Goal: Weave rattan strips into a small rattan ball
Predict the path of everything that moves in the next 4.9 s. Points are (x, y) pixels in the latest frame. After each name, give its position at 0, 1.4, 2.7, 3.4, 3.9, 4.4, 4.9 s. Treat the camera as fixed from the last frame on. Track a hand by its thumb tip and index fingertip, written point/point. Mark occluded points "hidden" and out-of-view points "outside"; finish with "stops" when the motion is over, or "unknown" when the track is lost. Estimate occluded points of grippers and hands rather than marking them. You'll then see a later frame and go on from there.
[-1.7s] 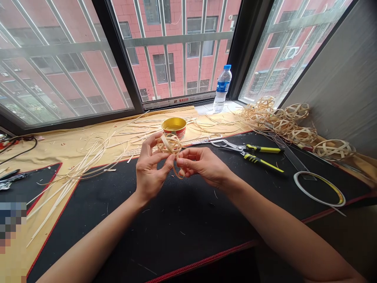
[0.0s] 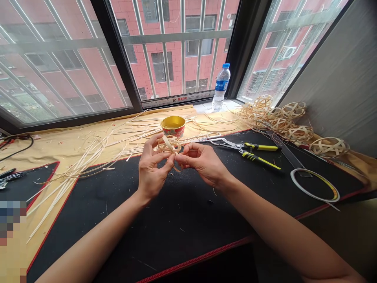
small woven rattan ball: (170, 147) (168, 148) (171, 149) (178, 154) (179, 155) (174, 153) (172, 151)
left hand: (178, 155)/(179, 155) (173, 154)/(176, 156) (178, 157)/(179, 158) (183, 160)/(183, 160) (184, 161)/(184, 161) (180, 158)/(180, 157) (179, 156)/(179, 156)
right hand: (174, 157)/(185, 155) (174, 168)/(178, 166) (177, 149)/(182, 155) (182, 145)/(181, 153) (184, 145)/(184, 153) (180, 150)/(182, 149) (179, 163)/(179, 151)

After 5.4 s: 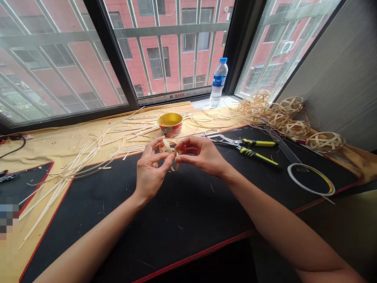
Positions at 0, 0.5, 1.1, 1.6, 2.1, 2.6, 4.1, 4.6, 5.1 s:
small woven rattan ball: (168, 149) (169, 150) (171, 151) (172, 151) (175, 151) (177, 153) (174, 151) stops
right hand: (174, 160)/(177, 150) (176, 169)/(178, 150) (176, 162)/(182, 151) (174, 166)/(179, 150) (174, 164)/(179, 151) (177, 161)/(181, 149) (184, 155)/(178, 159) (182, 157)/(178, 160) (180, 156)/(178, 160)

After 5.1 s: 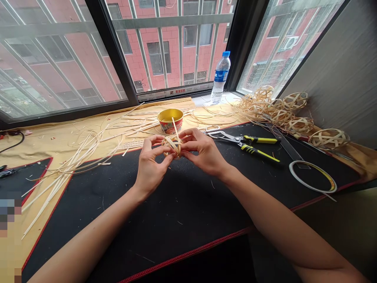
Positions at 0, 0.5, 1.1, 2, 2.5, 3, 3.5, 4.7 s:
small woven rattan ball: (173, 146) (171, 148) (173, 148) (173, 151) (173, 152) (173, 152) (176, 153) (177, 153)

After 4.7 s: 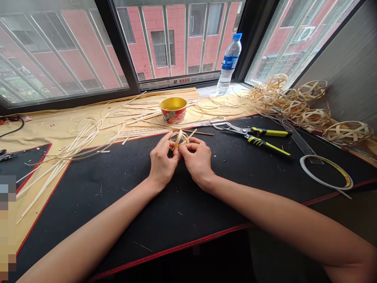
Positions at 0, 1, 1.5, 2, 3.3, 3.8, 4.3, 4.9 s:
small woven rattan ball: (178, 142) (179, 141) (179, 142) (176, 139) (166, 155) stops
left hand: (176, 150)/(178, 148) (176, 150)/(180, 147) (175, 150)/(181, 145) (175, 146)/(177, 140) (163, 156)/(166, 146) (160, 157)/(167, 147) (159, 152)/(163, 150) (162, 153)/(163, 150)
right hand: (180, 146)/(178, 148) (182, 145)/(178, 149) (182, 145)/(179, 150) (177, 142)/(176, 148) (176, 153)/(174, 153) (174, 156)/(170, 143) (176, 155)/(170, 145) (175, 153)/(168, 148)

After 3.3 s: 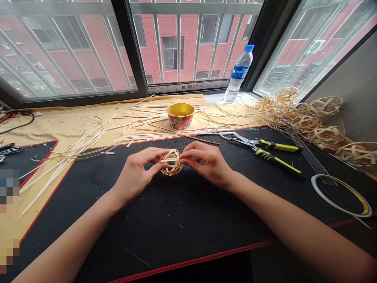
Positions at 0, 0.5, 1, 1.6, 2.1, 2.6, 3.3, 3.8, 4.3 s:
left hand: (169, 163)/(172, 152) (165, 164)/(173, 154) (165, 159)/(169, 157) (169, 160)/(169, 157) (173, 166)/(174, 160) (172, 166)/(167, 158) (170, 167)/(172, 166) (170, 168)/(172, 167) (166, 165)/(168, 162)
right hand: (182, 161)/(179, 161) (180, 163)/(176, 150) (181, 163)/(176, 152) (181, 161)/(174, 155) (177, 164)/(175, 163) (178, 164)/(169, 160) (179, 164)/(175, 162) (178, 163)/(171, 159) (187, 157)/(182, 157)

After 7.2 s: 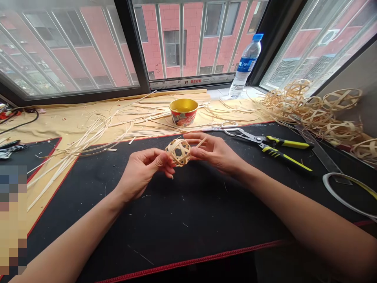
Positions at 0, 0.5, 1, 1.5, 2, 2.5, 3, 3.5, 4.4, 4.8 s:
left hand: (175, 155)/(173, 161) (177, 159)/(180, 167) (176, 157)/(172, 157) (173, 162)/(177, 160) (172, 161)/(176, 158) (170, 159)/(170, 159) (179, 165)/(173, 160) (176, 159)/(171, 157) (178, 160)/(169, 158) (179, 161)/(172, 158)
right hand: (188, 153)/(183, 140) (186, 161)/(178, 136) (185, 161)/(178, 137) (181, 169)/(173, 145) (179, 168)/(176, 143) (179, 166)/(174, 146) (183, 157)/(182, 145) (182, 153)/(182, 145) (185, 146)/(179, 146) (188, 146)/(181, 144)

